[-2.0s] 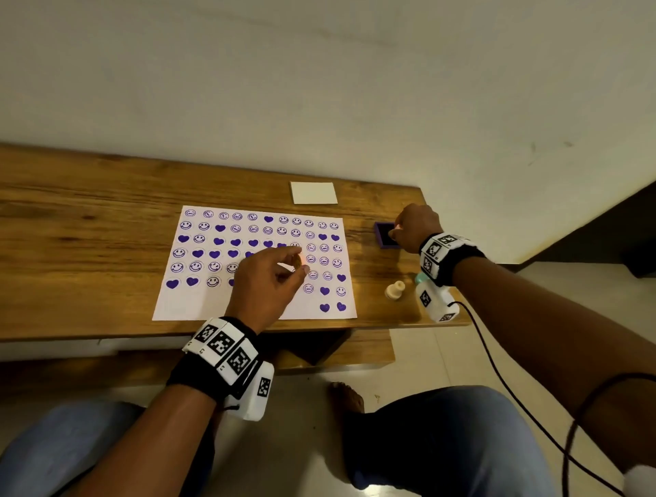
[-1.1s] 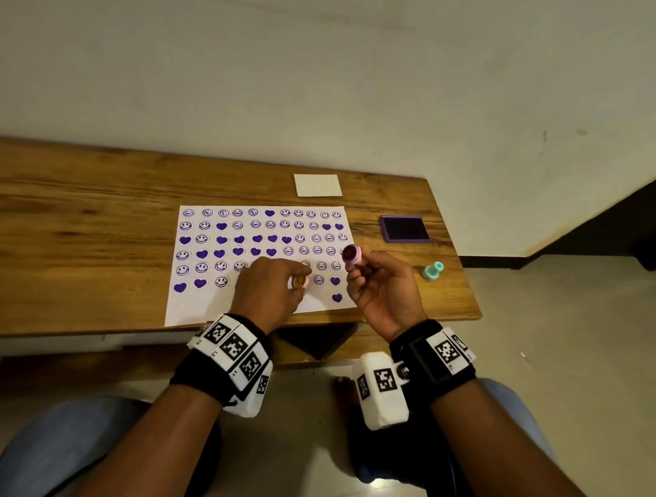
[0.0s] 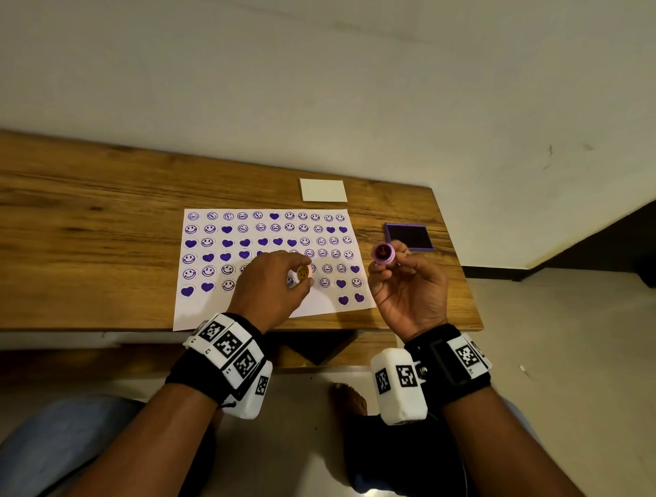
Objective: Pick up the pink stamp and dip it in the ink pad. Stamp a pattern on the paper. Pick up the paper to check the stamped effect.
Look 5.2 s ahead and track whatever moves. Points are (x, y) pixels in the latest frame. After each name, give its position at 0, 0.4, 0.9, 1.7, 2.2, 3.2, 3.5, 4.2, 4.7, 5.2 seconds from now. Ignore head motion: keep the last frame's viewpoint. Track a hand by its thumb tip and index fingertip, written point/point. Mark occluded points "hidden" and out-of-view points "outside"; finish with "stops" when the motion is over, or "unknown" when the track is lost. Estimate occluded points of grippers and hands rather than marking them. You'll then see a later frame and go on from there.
pink stamp: (384, 254) (378, 259) (359, 273) (327, 293) (339, 285) (367, 268) (359, 266) (346, 257) (338, 263) (423, 234)
pink stamp cap with smiley sticker: (303, 272) (304, 272) (308, 277) (300, 277) (302, 281) (300, 271) (304, 263) (335, 257) (325, 264) hidden
left hand: (312, 277)/(309, 258) (313, 278)/(309, 259) (317, 283)/(315, 264) (311, 281)/(308, 262) (309, 287)/(309, 265) (309, 276)/(305, 255) (313, 268)/(311, 248) (334, 266)/(333, 239) (330, 273)/(326, 247) (289, 296)/(287, 262)
right hand: (394, 257)/(391, 246) (389, 263)/(388, 250) (369, 269)/(365, 265) (321, 292)/(319, 285) (318, 292)/(315, 287) (358, 271)/(360, 261) (351, 270)/(355, 259) (347, 261)/(344, 247) (337, 266)/(335, 251) (417, 228)/(422, 225)

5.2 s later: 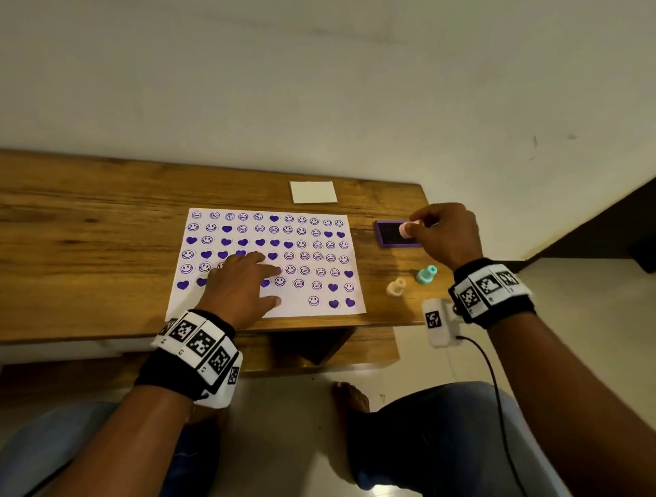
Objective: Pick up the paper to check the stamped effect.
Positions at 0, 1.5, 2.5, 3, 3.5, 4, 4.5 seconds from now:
pink stamp: (410, 229) (393, 260) stops
paper sheet with purple smileys and hearts: (269, 262) (269, 262) (273, 257) (281, 182) (243, 163) (270, 215) (274, 231)
left hand: (282, 295)/(279, 262) (284, 292)/(281, 260) (257, 303)/(248, 262) (269, 283)/(268, 270) (273, 298)/(269, 270) (278, 301)/(273, 272) (281, 267)/(272, 278)
right hand: (404, 223)/(410, 220) (379, 246)/(394, 245) (339, 251)/(347, 236) (366, 208)/(364, 205) (361, 193)/(360, 184) (369, 205)/(362, 192) (352, 242)/(350, 231)

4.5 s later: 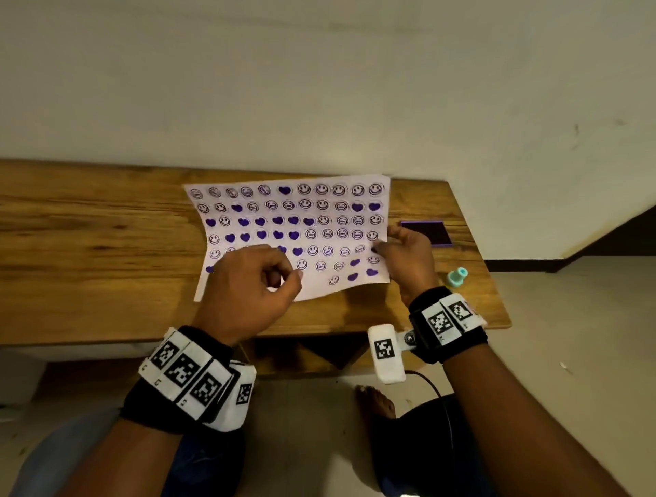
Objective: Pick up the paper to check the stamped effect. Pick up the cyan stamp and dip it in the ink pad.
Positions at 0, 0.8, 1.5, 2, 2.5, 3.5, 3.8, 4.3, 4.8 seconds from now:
paper sheet with purple smileys and hearts: (294, 235) (282, 266) stops
cyan stamp: (457, 277) (457, 277) (457, 277) (457, 277) (460, 263) (480, 244) (477, 244) (482, 244) (472, 256)
cyan stamp cap with yellow smiley sticker: hidden hidden hidden hidden hidden (412, 267) (396, 274) stops
left hand: (301, 272)/(292, 284) (290, 300)/(285, 264) (290, 299)/(284, 264) (328, 320)/(332, 303) (421, 299)/(420, 271) (422, 267)/(417, 257) (400, 280)/(400, 261) (403, 284)/(400, 261) (402, 341)/(398, 333)
right hand: (374, 244)/(372, 233) (359, 252)/(370, 235) (388, 247)/(389, 247) (470, 251)/(474, 244) (460, 260)/(460, 252) (486, 243)/(479, 236) (478, 245)/(465, 236) (482, 245)/(469, 232) (476, 253)/(469, 245)

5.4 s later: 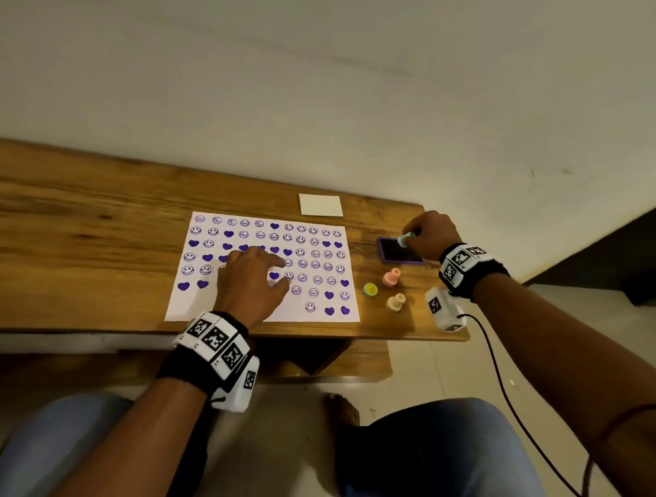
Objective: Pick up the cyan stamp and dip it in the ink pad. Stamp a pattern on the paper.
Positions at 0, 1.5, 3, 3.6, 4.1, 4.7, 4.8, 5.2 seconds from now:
cyan stamp: (405, 240) (346, 279) (312, 301) (308, 301) (328, 294) (353, 284) (361, 287) (384, 277)
left hand: (289, 277)/(283, 262) (278, 299)/(278, 271) (292, 311)/(288, 275) (293, 312)/(288, 277) (293, 312)/(288, 275) (283, 311)/(285, 271) stops
right hand: (403, 239)/(404, 234) (351, 280)/(346, 269) (307, 303)/(309, 296) (310, 304)/(307, 297) (302, 300)/(306, 289) (343, 281)/(351, 275) (350, 286)/(358, 279) (376, 273)/(382, 266)

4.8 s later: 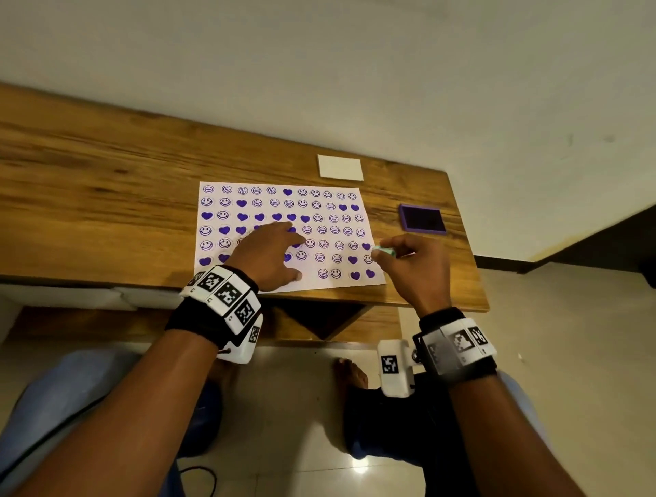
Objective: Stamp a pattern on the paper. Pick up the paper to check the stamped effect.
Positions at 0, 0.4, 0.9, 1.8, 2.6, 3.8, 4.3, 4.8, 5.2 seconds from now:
cyan stamp: (383, 251) (407, 241) (435, 240) (446, 235) (444, 232) (451, 258) stops
cyan stamp cap with yellow smiley sticker: (391, 255) (391, 255) (391, 255) (392, 257) (423, 228) hidden hidden hidden hidden
left hand: (302, 273)/(303, 234) (300, 273)/(305, 234) (309, 258)/(310, 228) (397, 266)/(404, 245) (424, 226)/(425, 215) (331, 249)/(326, 233) (275, 253)/(249, 212) (269, 270)/(242, 217) (268, 270)/(242, 217)
right hand: (371, 250)/(379, 243) (398, 238)/(405, 231) (424, 238)/(432, 227) (438, 230)/(444, 222) (439, 229)/(442, 219) (445, 255)/(450, 246) (379, 233)/(389, 220) (325, 224)/(360, 225) (332, 224)/(361, 235)

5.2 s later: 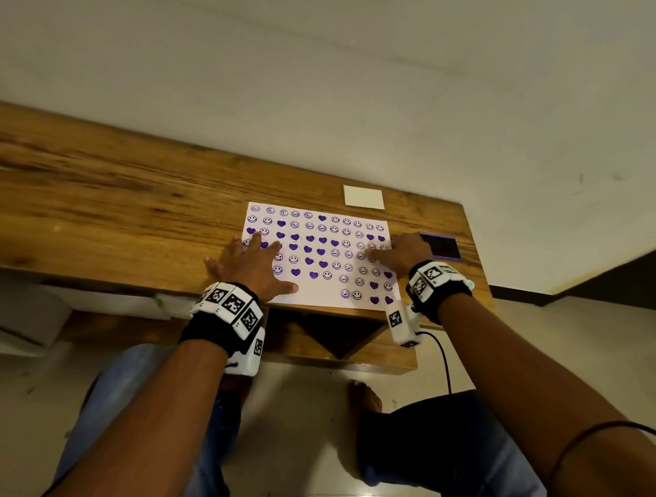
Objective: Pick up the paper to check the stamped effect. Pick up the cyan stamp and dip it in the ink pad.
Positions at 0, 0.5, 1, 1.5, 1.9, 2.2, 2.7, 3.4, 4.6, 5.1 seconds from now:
paper sheet with purple smileys and hearts: (318, 254) (322, 256) (336, 233) (378, 160) (382, 146) (380, 142) (353, 203) (319, 249) stops
cyan stamp: (467, 287) (467, 287) (467, 287) (467, 287) (467, 287) (467, 287) (467, 287) (467, 287) (377, 262) (382, 253)
cyan stamp cap with yellow smiley sticker: hidden hidden hidden hidden hidden hidden hidden hidden (368, 262) (352, 255)
left hand: (299, 286)/(278, 239) (299, 287)/(278, 239) (291, 262)/(270, 227) (304, 274)/(286, 245) (306, 278)/(285, 243) (307, 278)/(287, 244) (256, 223)/(251, 207) (324, 274)/(323, 249) (361, 272)/(357, 242) (355, 264)/(355, 245)
right hand: (357, 248)/(382, 260) (385, 255)/(412, 231) (403, 241)/(397, 244) (448, 207)/(439, 204) (455, 197)/(448, 197) (448, 199)/(442, 192) (417, 230)/(411, 228) (387, 261)/(379, 264) (378, 264)/(379, 254) (384, 254)/(381, 247)

